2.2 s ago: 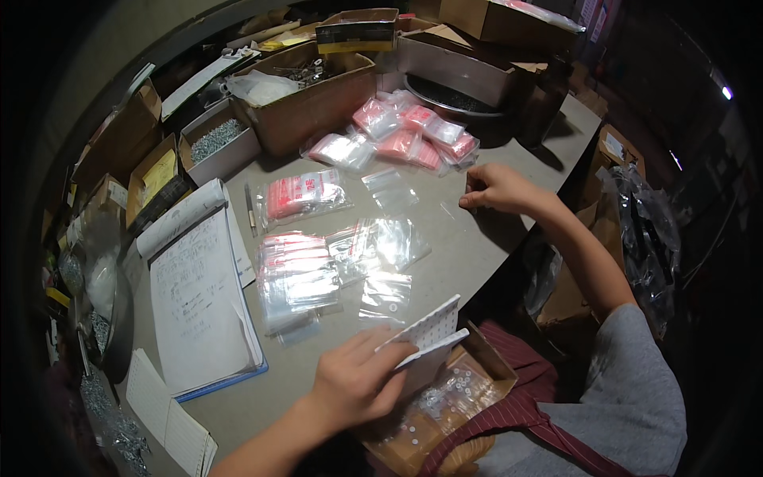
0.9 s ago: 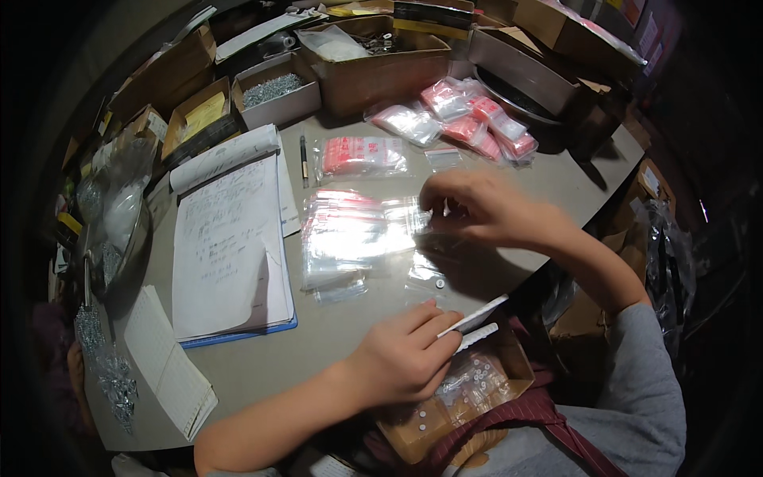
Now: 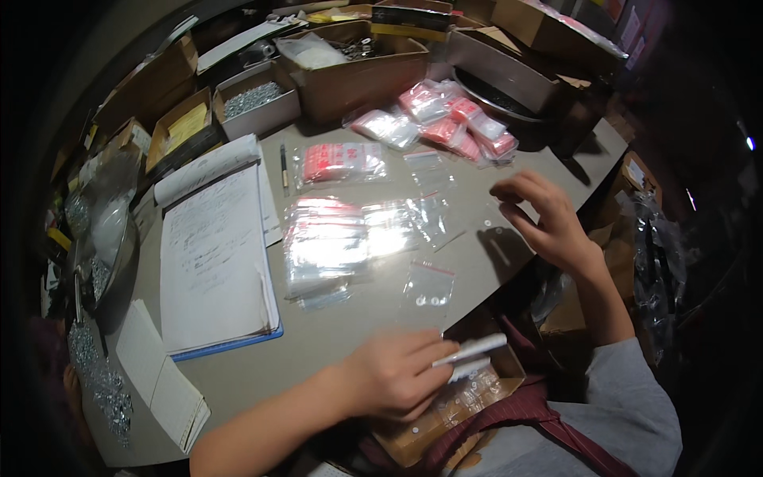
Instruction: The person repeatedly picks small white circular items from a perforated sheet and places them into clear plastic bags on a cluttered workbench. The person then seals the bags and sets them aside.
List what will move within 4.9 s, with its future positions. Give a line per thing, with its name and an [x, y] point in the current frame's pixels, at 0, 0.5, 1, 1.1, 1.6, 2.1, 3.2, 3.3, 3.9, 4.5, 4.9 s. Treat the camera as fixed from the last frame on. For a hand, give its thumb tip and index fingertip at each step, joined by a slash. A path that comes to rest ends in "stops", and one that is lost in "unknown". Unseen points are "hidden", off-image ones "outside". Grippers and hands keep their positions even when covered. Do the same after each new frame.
white sheets of round stickers: [470, 353] [462, 360] [466, 396] [467, 395] [469, 383] [466, 383] [470, 366] [471, 367] [470, 368] [445, 343] [441, 347]
small clear zip bag: [495, 221] [482, 248] hidden hidden hidden hidden hidden hidden hidden hidden hidden
small clear zip bag: [432, 218] [432, 218] [432, 218] [432, 218] [432, 218] [432, 218] [420, 241] [422, 236] [439, 243] [457, 251] [457, 251]
left hand: [436, 379]/[439, 369] [424, 378]/[436, 366] [431, 404]/[443, 396] [432, 401]/[443, 392] [433, 401]/[443, 392] [428, 393]/[439, 384] [438, 386]/[450, 371] [439, 386]/[452, 371] [438, 385]/[450, 370] [429, 325]/[425, 315] [427, 322]/[422, 312]
right hand: [508, 211]/[498, 192] [514, 284]/[494, 260] [483, 279]/[455, 265] [435, 243]/[401, 206] [414, 233]/[400, 221] [488, 286]/[466, 272] [436, 246]/[434, 250] [439, 239]/[437, 241] [443, 238]/[423, 232] [489, 304]/[469, 268] [465, 324]/[455, 302]

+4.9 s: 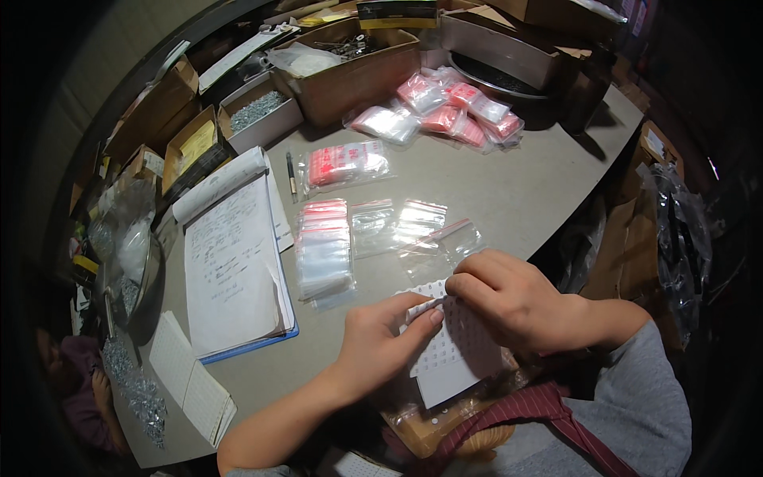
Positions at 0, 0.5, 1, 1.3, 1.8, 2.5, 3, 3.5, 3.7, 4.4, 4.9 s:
white sheets of round stickers: [451, 340] [447, 339] [454, 336] [472, 330] [457, 340] [463, 325] [470, 325] [472, 327] [462, 328] [452, 326] [470, 329]
left hand: [435, 316]/[432, 305] [430, 303]/[436, 306] [438, 318]/[437, 313] [452, 348]/[454, 337] [443, 326]/[441, 314] [447, 335]/[445, 322] [450, 349]/[452, 334] [454, 341]/[454, 330] [450, 338]/[447, 327] [448, 334]/[446, 323] [449, 351]/[453, 337]
right hand: [474, 315]/[460, 295] [481, 318]/[462, 296] [487, 266]/[478, 251] [483, 252]/[477, 239] [496, 301]/[492, 283] [475, 278]/[469, 262] [441, 231]/[444, 219] [437, 221]/[443, 206] [476, 292]/[465, 270] [487, 325]/[470, 316] [475, 246]/[479, 233]

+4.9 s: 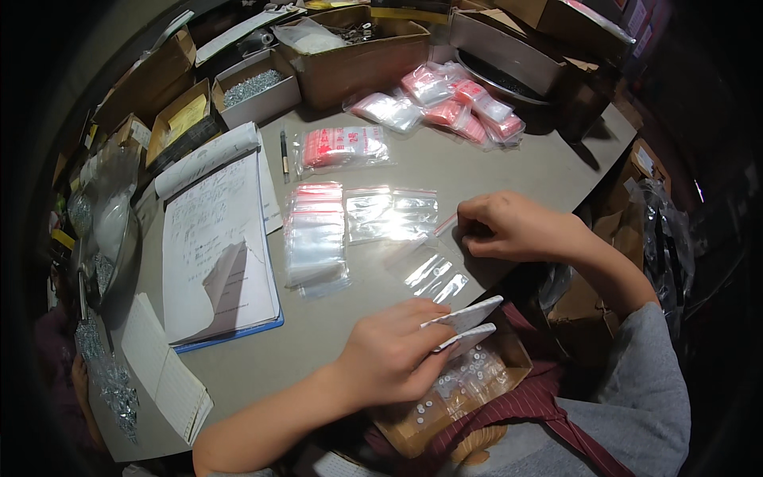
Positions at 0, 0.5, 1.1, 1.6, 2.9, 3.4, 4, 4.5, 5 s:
white sheets of round stickers: [465, 326] [471, 340] [467, 341] [472, 351] [456, 329] [440, 329] [444, 329] [450, 318] [455, 317]
small clear zip bag: [429, 272] [429, 272] [431, 291] hidden hidden hidden hidden hidden hidden
small clear zip bag: [415, 215] [407, 215] [427, 214] [439, 226] hidden hidden hidden hidden hidden
small clear zip bag: [370, 213] [370, 213] [370, 213] [370, 213] [384, 214] [399, 215] stops
left hand: [442, 349]/[447, 334] [448, 364]/[455, 351] [445, 372]/[445, 359] [442, 375]/[456, 359] [435, 319]/[433, 308] [427, 304]/[429, 293] [431, 311]/[430, 299] [433, 310]/[438, 294] [439, 313]/[446, 297]
right hand: [470, 242]/[473, 229] [411, 216]/[411, 202] [445, 299]/[423, 287] [438, 244]/[425, 206] [423, 250]/[398, 228] [463, 295]/[452, 277] [438, 275]/[425, 251] [408, 221]/[391, 192] [406, 201]/[412, 190]

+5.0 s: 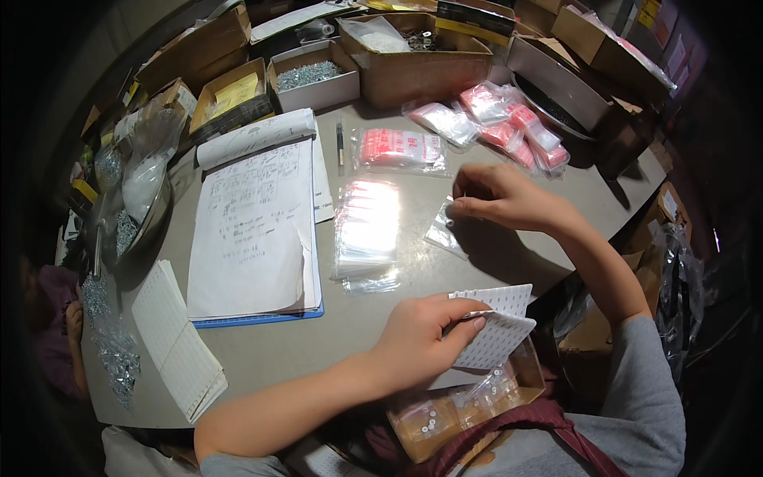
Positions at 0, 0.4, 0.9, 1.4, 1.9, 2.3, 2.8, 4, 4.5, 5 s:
white sheets of round stickers: [491, 329] [505, 332] [518, 408] [517, 379] [515, 358] [507, 360] [483, 346] [504, 338] stops
small clear zip bag: [451, 227] [453, 225] [482, 355] hidden hidden hidden hidden hidden hidden hidden
stack of clear zip bags: [367, 234] [367, 234] [367, 234] [364, 231] [378, 233] [397, 228] stops
small clear zip bag: hidden hidden hidden hidden hidden hidden hidden hidden [453, 232] [466, 247]
left hand: [478, 324]/[485, 309] [480, 350]/[495, 331] [479, 422]/[504, 411] [477, 398]/[502, 381] [480, 377]/[501, 360] [478, 364]/[495, 351] [472, 325]/[476, 308] [488, 346]/[502, 330] [490, 350]/[497, 335] [487, 349]/[495, 336]
right hand: [458, 212]/[463, 202] [465, 227]/[465, 197] [508, 360]/[479, 338] [340, 267]/[320, 219] [452, 313]/[403, 245] [497, 322]/[464, 248] [513, 324]/[505, 300] [482, 226]/[486, 212] [461, 230]/[473, 209] [462, 230]/[477, 208]

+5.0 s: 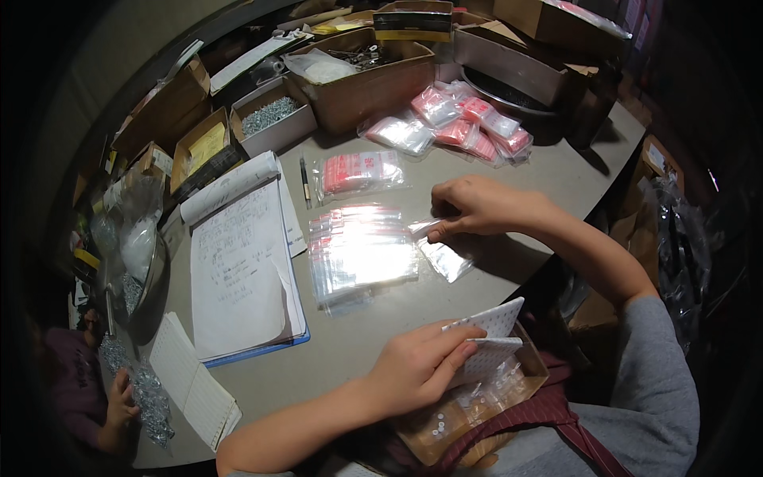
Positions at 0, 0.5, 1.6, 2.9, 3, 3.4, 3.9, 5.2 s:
white sheets of round stickers: [489, 337] [492, 334] [478, 369] [481, 345] [482, 346] [494, 329] [509, 383] [502, 370]
small clear zip bag: hidden hidden [462, 217] [462, 217] [462, 217] [464, 212] [476, 320] hidden
small clear zip bag: [442, 252] [435, 266] [435, 266] [432, 268] [433, 268] [462, 287] [483, 343] hidden
small clear zip bag: hidden hidden hidden hidden hidden [433, 271] [433, 271] [420, 228]
left hand: [471, 349]/[478, 335] [472, 359]/[485, 338] [465, 351]/[463, 349] [466, 370]/[461, 352] [467, 370]/[462, 352] [462, 374]/[462, 355] [465, 411]/[480, 395] [466, 401]/[483, 385]
right hand: [436, 237]/[449, 211] [449, 233]/[430, 207] [483, 332]/[461, 310] [472, 306]/[452, 290] [469, 307]/[452, 288] [498, 224]/[473, 204] [524, 335]/[509, 327] [404, 202]/[411, 194]

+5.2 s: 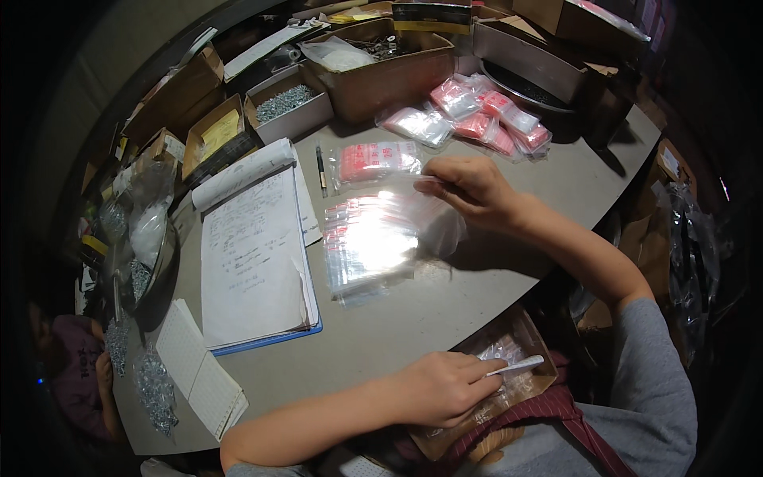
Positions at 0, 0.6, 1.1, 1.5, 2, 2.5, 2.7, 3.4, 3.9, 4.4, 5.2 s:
white sheets of round stickers: [513, 367] [512, 367] [516, 359] [516, 351] [508, 339] [503, 335] [503, 334] [505, 336] [502, 339] [503, 338] [486, 333]
small clear zip bag: [439, 221] [434, 211] [444, 220] [468, 204] [468, 204] [461, 204] [458, 204] [448, 205] [493, 195] [516, 211] [516, 211]
small clear zip bag: hidden hidden hidden [493, 241] [439, 269] [436, 265] [429, 265] [446, 257] [447, 251] [459, 255] [464, 257]
left hand: [476, 398]/[493, 382] [473, 400]/[489, 383] [481, 393]/[495, 374] [487, 379]/[498, 363] [482, 369]/[488, 355] [482, 366]/[482, 356] [483, 367]/[481, 357] [483, 366]/[482, 358] [478, 363]/[481, 356] [479, 364]/[484, 354] [473, 339]/[481, 324]
right hand: [422, 194]/[430, 186] [423, 215]/[425, 197] [449, 235]/[434, 214] [481, 308]/[463, 246] [468, 289]/[437, 268] [432, 255]/[438, 234] [423, 231]/[438, 226] [479, 201]/[468, 196] [506, 279]/[492, 250] [531, 260]/[535, 220] [512, 331]/[510, 309]

